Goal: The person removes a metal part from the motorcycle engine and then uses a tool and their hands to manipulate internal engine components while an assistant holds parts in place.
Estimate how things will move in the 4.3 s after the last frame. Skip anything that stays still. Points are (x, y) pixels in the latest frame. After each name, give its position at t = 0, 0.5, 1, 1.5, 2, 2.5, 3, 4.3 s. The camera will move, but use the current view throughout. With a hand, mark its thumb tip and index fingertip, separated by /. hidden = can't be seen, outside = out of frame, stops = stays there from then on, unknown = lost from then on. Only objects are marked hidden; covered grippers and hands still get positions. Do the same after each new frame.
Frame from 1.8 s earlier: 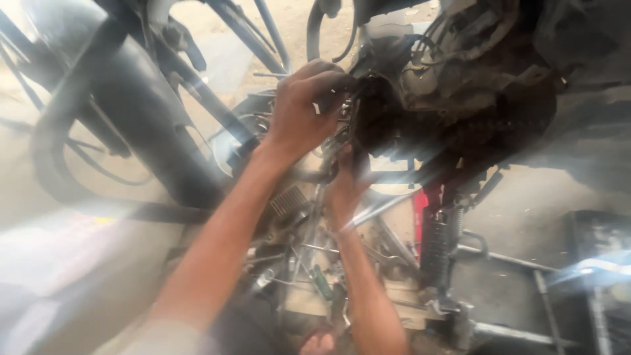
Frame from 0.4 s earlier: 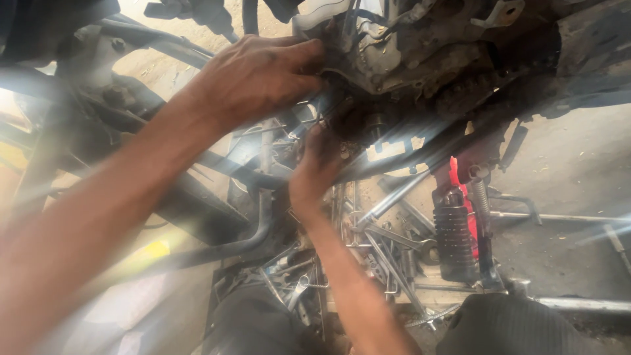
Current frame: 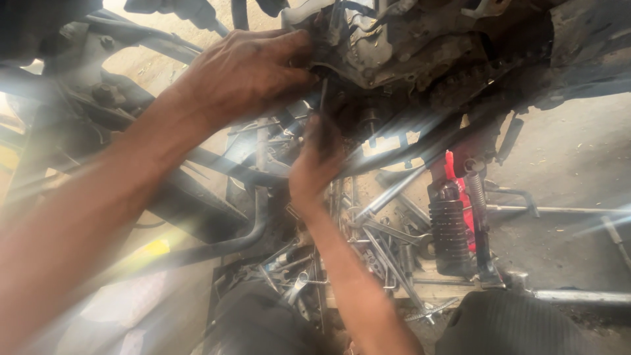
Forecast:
slim metal hand tool: (323, 101) (310, 107) (314, 97) (299, 109) (282, 115) (278, 115) (298, 104) (300, 108)
left hand: (301, 86)/(307, 84) (287, 89)/(308, 79) (303, 68)/(321, 66) (304, 83)/(313, 58) (308, 72)/(308, 63) (318, 49)/(326, 17) (304, 69)/(325, 73) (300, 85)/(312, 84)
right hand: (309, 128)/(314, 120) (307, 124)/(292, 140) (306, 116)/(297, 114) (301, 113)/(286, 121) (293, 110)/(279, 124) (297, 107)/(277, 132) (299, 109)/(280, 136) (304, 114)/(294, 136)

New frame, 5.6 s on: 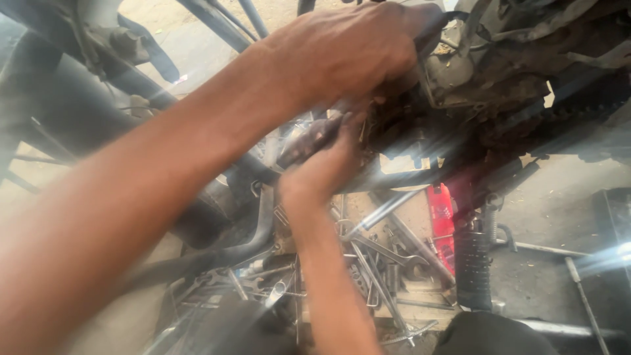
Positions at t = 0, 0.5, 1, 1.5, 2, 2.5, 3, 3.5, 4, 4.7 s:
slim metal hand tool: (338, 120) (359, 109) (360, 113) (360, 117) (360, 121) hidden hidden hidden hidden (361, 120)
left hand: (382, 73)/(375, 68) (384, 80)/(387, 87) (386, 89)/(416, 83) (390, 89)/(419, 87) (384, 95)/(405, 90) (388, 95)/(406, 90) (385, 97)/(396, 93) (382, 96)/(387, 93) (373, 96)/(388, 89) (373, 101)/(391, 95)
right hand: (363, 111)/(334, 136) (366, 114)/(336, 136) (362, 120)/(338, 137) (351, 125)/(339, 140) (353, 130)/(331, 136) (362, 125)/(338, 146) (361, 127)/(338, 153) (364, 126)/(344, 153) (364, 125)/(348, 158) (365, 125)/(348, 152)

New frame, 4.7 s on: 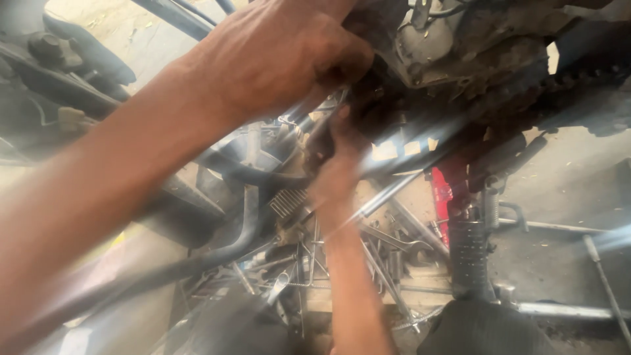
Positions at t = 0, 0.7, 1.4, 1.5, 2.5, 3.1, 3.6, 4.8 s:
slim metal hand tool: (340, 101) (359, 117) hidden hidden hidden hidden hidden hidden
left hand: (345, 79)/(364, 70) (297, 67)/(273, 45) (321, 67)/(325, 55) (315, 63)/(321, 49) (309, 56)/(314, 40) (306, 58)/(304, 40) (295, 80)/(299, 60) (304, 84)/(319, 71)
right hand: (344, 106)/(329, 138) (337, 148)/(347, 120) (359, 48)/(346, 2) (358, 46)/(344, 37) (402, 4)/outside outside outside (426, 45)/outside

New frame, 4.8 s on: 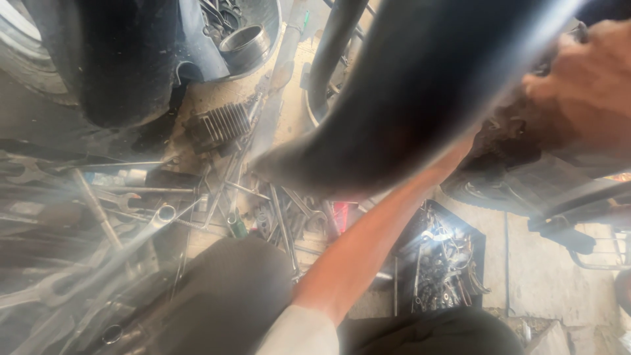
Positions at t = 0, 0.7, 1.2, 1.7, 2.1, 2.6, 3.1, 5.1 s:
slim metal hand tool: hidden hidden (491, 149) (443, 171) (413, 185) (379, 200) (380, 192) hidden
left hand: (492, 100)/(493, 97) (484, 97)/(479, 86) (490, 112)/(480, 105) (323, 159)/(327, 159) (255, 79)/(244, 72) (234, 39)/(224, 37) (265, 93)/(256, 91) unknown
right hand: (538, 135)/(526, 82) (522, 165)/(546, 132) (492, 177)/(486, 154) (422, 185)/(421, 181) (382, 200)/(384, 196) (384, 196)/(382, 195) (384, 197)/(383, 189) (288, 250)/(284, 255)

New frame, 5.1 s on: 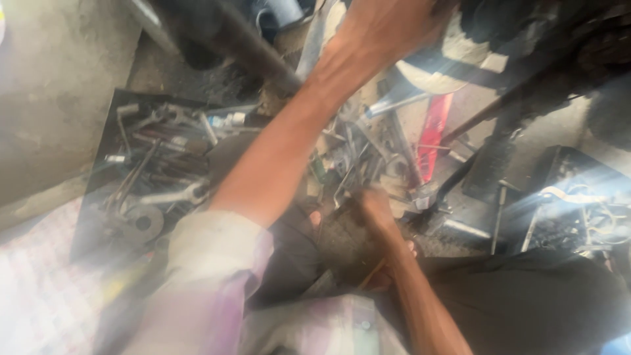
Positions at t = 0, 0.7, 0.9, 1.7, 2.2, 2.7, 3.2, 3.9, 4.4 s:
long T-handle socket wrench: (357, 182) (509, 137) (521, 127) (526, 134) (518, 122) (528, 122) (526, 131) (507, 138) (508, 136)
right hand: (361, 195)/(357, 201) (498, 190)/(466, 182) (518, 188)/(483, 175) outside/(508, 156) (579, 208)/(491, 167) (509, 189)/(517, 180) (515, 175)/(496, 175) (548, 164)/(500, 149) (569, 167)/(508, 150)

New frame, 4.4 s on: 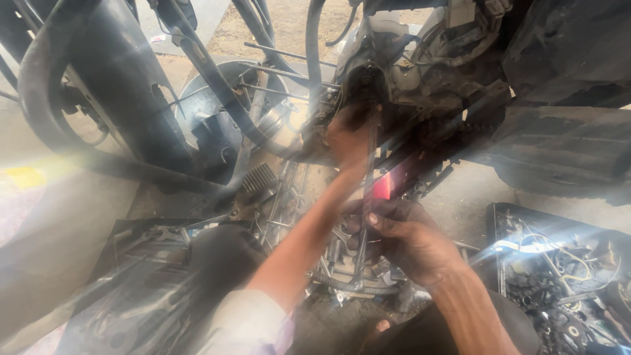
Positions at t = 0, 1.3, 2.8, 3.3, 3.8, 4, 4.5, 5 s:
long T-handle socket wrench: (368, 202) (367, 201) (368, 201) (370, 201) (370, 201) (371, 201) (372, 210) (347, 244)
left hand: (376, 109)/(366, 104) (365, 104)/(355, 97) (371, 96)/(371, 99) (373, 97)/(372, 101) (373, 97)/(373, 100) (374, 97)/(373, 100) (376, 93)/(374, 94) (372, 101)/(368, 98)
right hand: (371, 218)/(352, 213) (371, 222)/(352, 214) (371, 218)/(360, 203) (372, 210)/(360, 199) (374, 204)/(364, 196) (374, 202)/(365, 194) (397, 244)/(367, 251) (342, 265)/(350, 255)

